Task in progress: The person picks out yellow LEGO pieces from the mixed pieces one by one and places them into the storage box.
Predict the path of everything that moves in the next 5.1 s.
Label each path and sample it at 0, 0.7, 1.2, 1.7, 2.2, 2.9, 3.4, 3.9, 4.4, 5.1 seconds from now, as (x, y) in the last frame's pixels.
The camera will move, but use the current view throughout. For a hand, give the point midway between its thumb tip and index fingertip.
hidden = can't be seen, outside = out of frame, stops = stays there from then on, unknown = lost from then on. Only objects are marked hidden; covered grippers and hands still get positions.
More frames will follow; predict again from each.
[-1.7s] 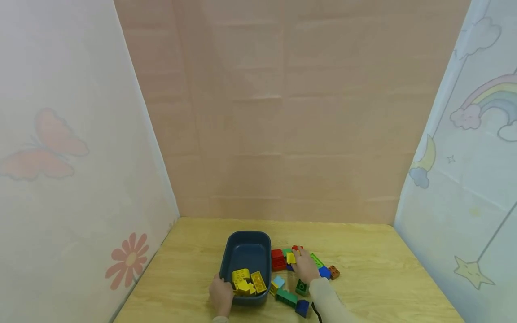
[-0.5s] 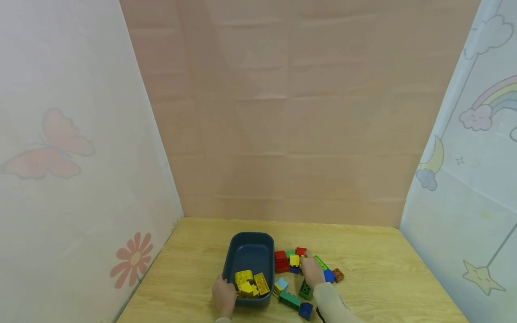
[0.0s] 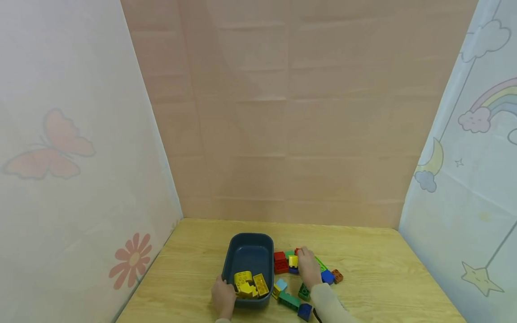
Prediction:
small yellow LEGO brick: hidden (266, 262) (265, 267) hidden hidden (265, 278) stops
right hand: (303, 262) (269, 270) (267, 281) (268, 284) (270, 289) (282, 267) (296, 268) (297, 271) (296, 274) (288, 265)

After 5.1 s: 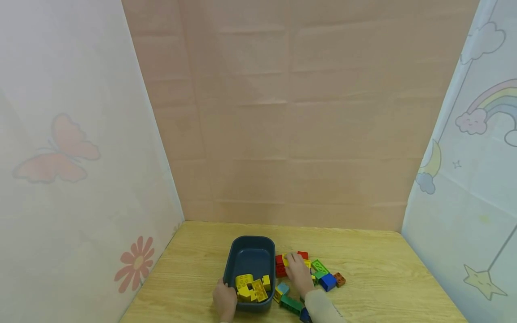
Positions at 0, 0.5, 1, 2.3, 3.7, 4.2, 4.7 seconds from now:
square yellow LEGO brick: (286, 260) (272, 264) (263, 273) (259, 281) stops
right hand: (289, 267) (275, 272) (265, 279) (265, 284) (309, 284) stops

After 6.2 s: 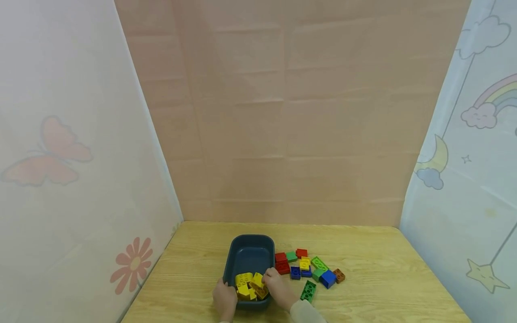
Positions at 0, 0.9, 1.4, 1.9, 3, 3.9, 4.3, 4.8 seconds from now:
flat yellow LEGO piece: (277, 292) (277, 292) (277, 292) (278, 289) (279, 286) (272, 266) (262, 269) (259, 287)
right hand: (267, 287) (265, 287) (278, 279) (278, 297) (284, 290) (276, 272) (266, 279) (261, 292)

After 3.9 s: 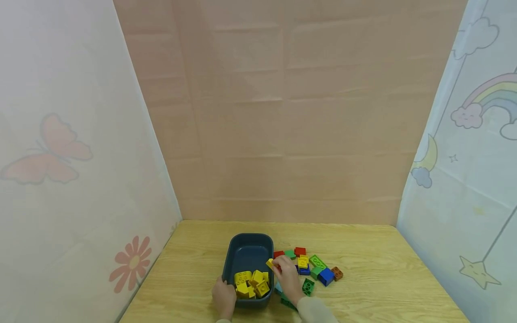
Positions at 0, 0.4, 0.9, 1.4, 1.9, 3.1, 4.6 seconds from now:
flat yellow LEGO piece: (271, 264) (261, 267) (258, 285) (256, 288) (257, 289) hidden hidden
right hand: (275, 270) (265, 276) (260, 289) (259, 296) (260, 297) (300, 267) (304, 277)

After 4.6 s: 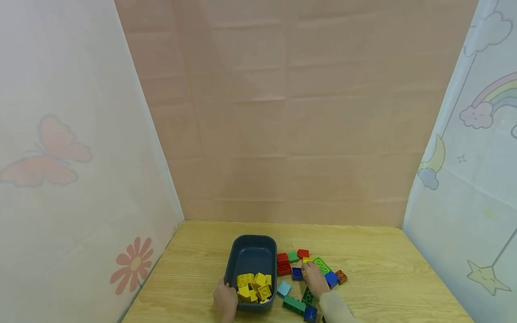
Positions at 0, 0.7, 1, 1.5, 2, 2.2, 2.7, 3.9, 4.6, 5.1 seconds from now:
square yellow LEGO brick: (305, 266) (297, 256) (282, 252) (264, 265) (260, 279) (263, 282) stops
right hand: (307, 280) (298, 265) (285, 262) (266, 275) (266, 289) (265, 292) (264, 293) (303, 272) (304, 274) (304, 277)

